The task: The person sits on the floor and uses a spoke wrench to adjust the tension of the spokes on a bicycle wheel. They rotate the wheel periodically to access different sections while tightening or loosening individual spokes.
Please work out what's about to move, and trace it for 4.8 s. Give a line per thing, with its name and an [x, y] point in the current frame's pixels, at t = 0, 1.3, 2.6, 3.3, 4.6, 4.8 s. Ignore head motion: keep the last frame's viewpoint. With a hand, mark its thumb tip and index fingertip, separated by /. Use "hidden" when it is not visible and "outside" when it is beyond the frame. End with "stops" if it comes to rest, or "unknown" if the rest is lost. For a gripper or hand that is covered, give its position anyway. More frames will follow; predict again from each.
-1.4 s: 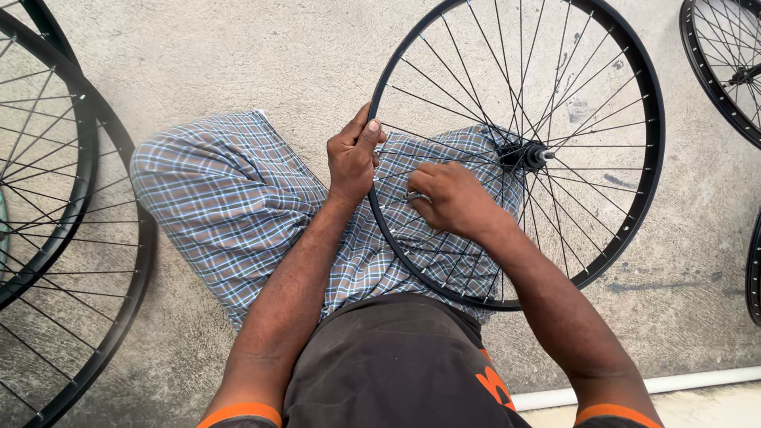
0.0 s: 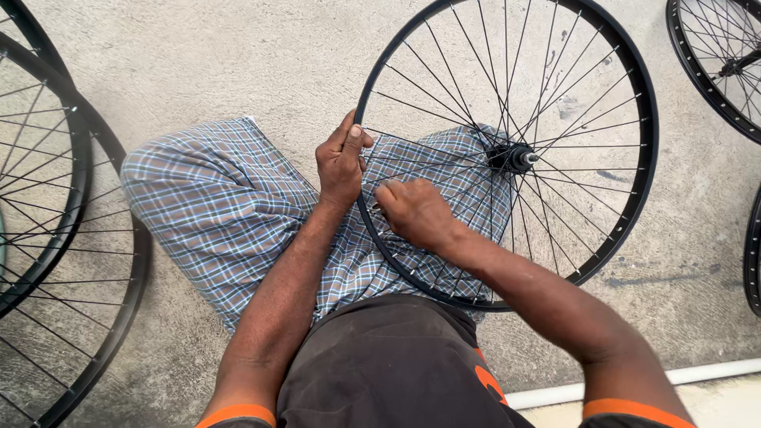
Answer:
round silver spoke wrench: [382, 207] [359, 177] [372, 178] [401, 196] [379, 211] [385, 207]
left hand: [357, 126]/[361, 106] [348, 126]/[354, 108] [359, 131]/[360, 110] [366, 133]/[360, 109] [375, 132]/[363, 102] [375, 135]/[362, 105]
right hand: [384, 204]/[388, 202] [364, 174]/[371, 184] [381, 195]/[375, 169] [399, 207]/[403, 198] [383, 213]/[386, 201] [383, 215]/[376, 198]

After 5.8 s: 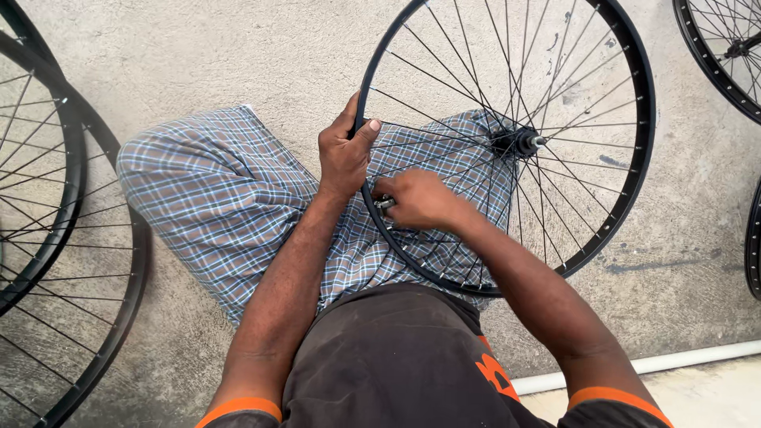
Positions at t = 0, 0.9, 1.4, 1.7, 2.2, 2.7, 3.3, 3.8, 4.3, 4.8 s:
round silver spoke wrench: [384, 203] [386, 198] [380, 199] [382, 200] [385, 203] [380, 201] [408, 184] [384, 206] stops
right hand: [385, 216]/[381, 197] [394, 197]/[395, 199] [379, 209]/[374, 185] [380, 198]/[391, 207] [385, 212]/[378, 196] [391, 195]/[392, 195] [411, 186]/[410, 180] [389, 198]/[385, 192] [398, 205]/[396, 198] [401, 207]/[397, 198]

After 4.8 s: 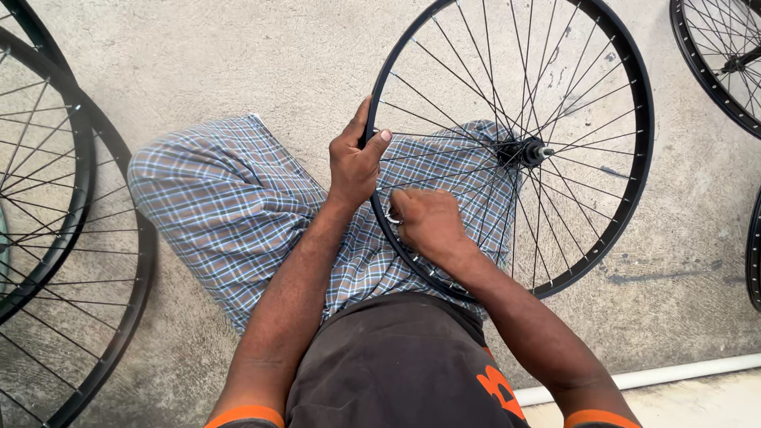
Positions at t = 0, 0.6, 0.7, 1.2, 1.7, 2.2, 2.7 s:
round silver spoke wrench: [392, 214] [394, 216] [401, 216] [395, 216] [393, 213] [405, 172] [383, 200]
left hand: [388, 131]/[370, 96] [388, 133]/[372, 98] [388, 131]/[371, 96] [387, 133]/[369, 98] [387, 131]/[371, 97] [385, 108]/[372, 80] [376, 135]/[362, 101]
right hand: [405, 216]/[402, 206] [408, 222]/[404, 208] [404, 227]/[397, 214] [399, 226]/[396, 205] [403, 207]/[402, 205] [406, 189]/[406, 180] [386, 197]/[375, 188]

